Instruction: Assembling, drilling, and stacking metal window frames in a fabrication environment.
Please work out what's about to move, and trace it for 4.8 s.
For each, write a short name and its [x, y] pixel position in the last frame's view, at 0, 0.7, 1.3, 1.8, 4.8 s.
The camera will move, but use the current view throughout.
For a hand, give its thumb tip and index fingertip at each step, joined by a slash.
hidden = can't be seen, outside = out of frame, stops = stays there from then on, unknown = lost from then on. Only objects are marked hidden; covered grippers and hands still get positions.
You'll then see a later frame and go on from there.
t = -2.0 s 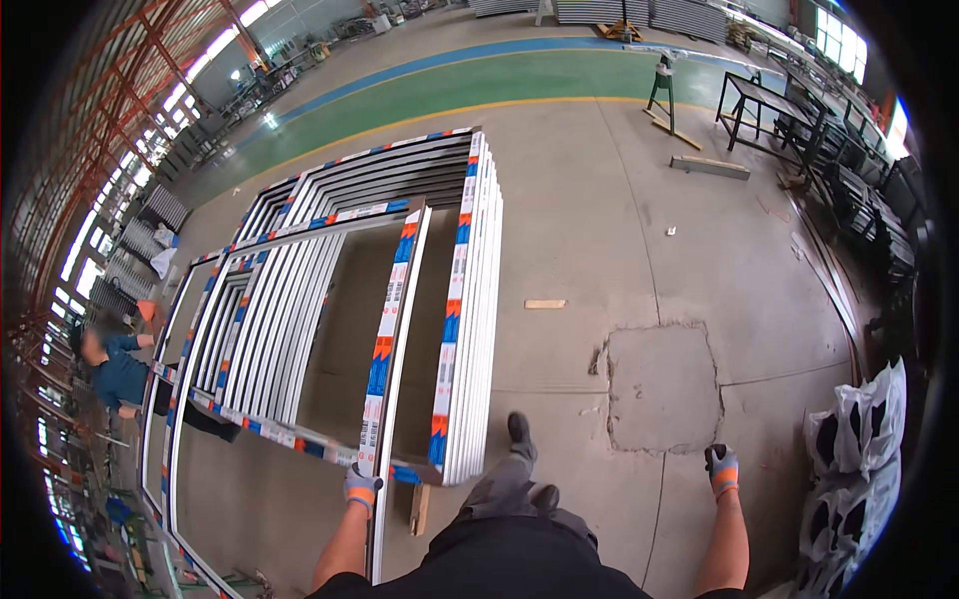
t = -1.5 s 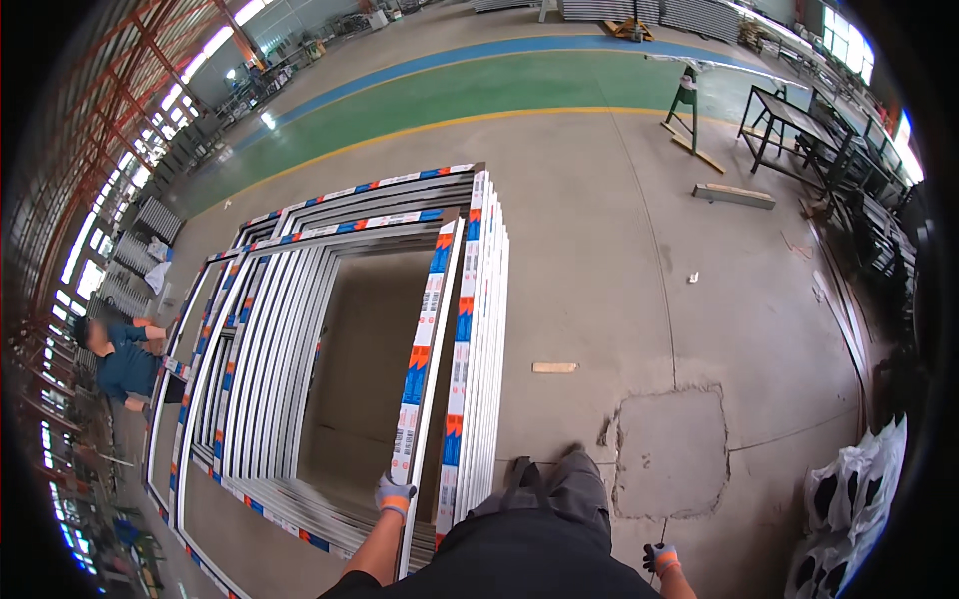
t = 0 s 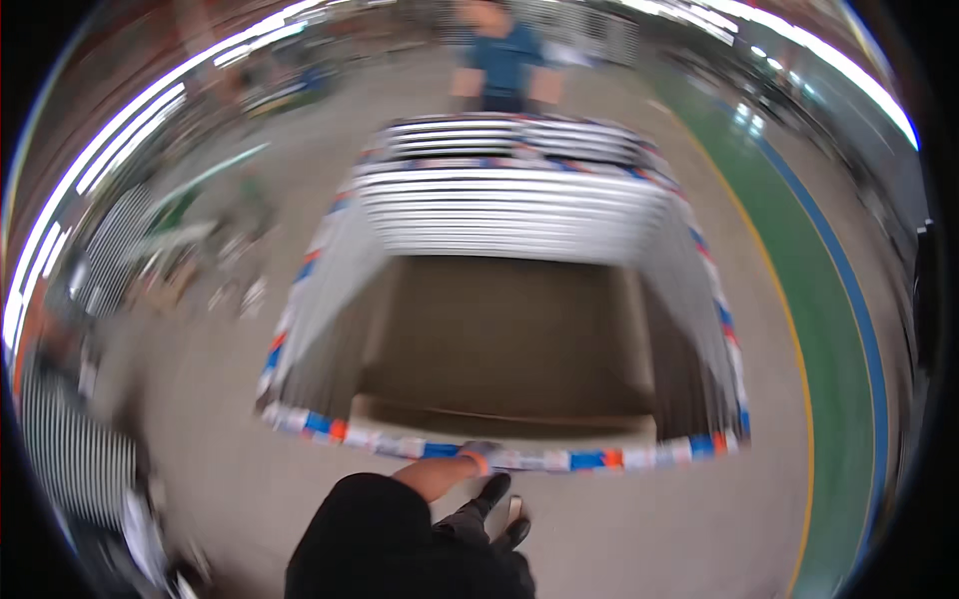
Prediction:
metal window frame with printed protective tape: [506, 273] [428, 257] stops
left hand: [499, 468]/[496, 458] [354, 596]/outside [257, 526]/[263, 528] [260, 589]/[263, 593] [93, 407]/[94, 409]
right hand: outside [480, 477]/[480, 481] [350, 477]/[362, 480] [259, 454]/[269, 453] [105, 346]/[106, 348]

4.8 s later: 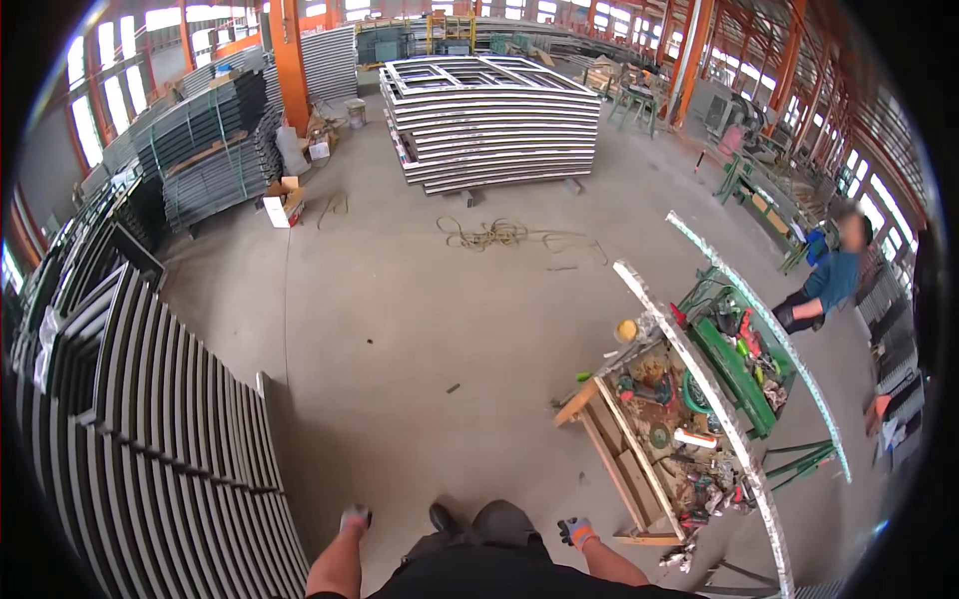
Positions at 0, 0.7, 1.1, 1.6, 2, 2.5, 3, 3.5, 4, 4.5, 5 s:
metal window frame with printed protective tape: [487, 73] [487, 73] [487, 73] [487, 73] [487, 73] [487, 73] [499, 88] [480, 77] [473, 79] [461, 77] [463, 88]
left hand: [368, 513]/[363, 511] [368, 419]/[367, 429] [359, 336]/[361, 344] [401, 210]/[398, 216] [383, 221]/[381, 223] [418, 108]/[418, 99] [433, 117]/[433, 110] [426, 104]/[421, 98] [427, 109]/[424, 106] [409, 113]/[406, 108] [405, 111]/[403, 107]
right hand: [560, 520]/[558, 525] [542, 353]/[540, 356] [517, 310]/[515, 314] [495, 289]/[495, 293] [521, 216]/[518, 220] [454, 221]/[447, 228] [472, 214]/[471, 216] [479, 201]/[478, 203] [475, 204]/[474, 207] [499, 124]/[511, 116] [490, 111]/[500, 104]

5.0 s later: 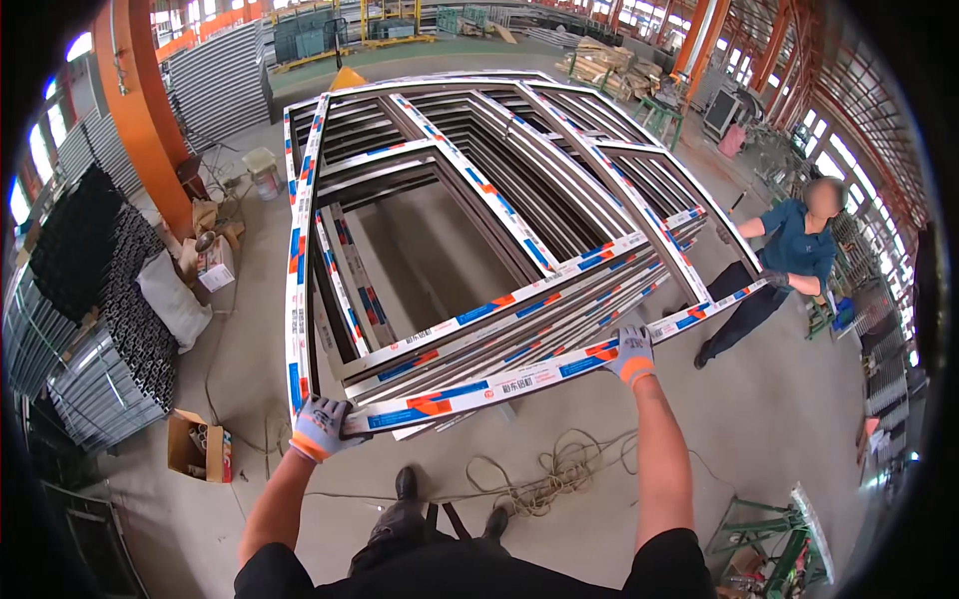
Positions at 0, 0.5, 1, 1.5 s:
metal window frame with printed protective tape: [487, 222] [452, 228] [432, 221] [487, 247]
left hand: [365, 440]/[347, 412] [254, 398]/[247, 371] [225, 375]/[223, 374] [245, 368]/[245, 371]
right hand: [596, 363]/[618, 329] [502, 402]/[527, 371] [507, 429]/[522, 400] [548, 458]/[568, 440]

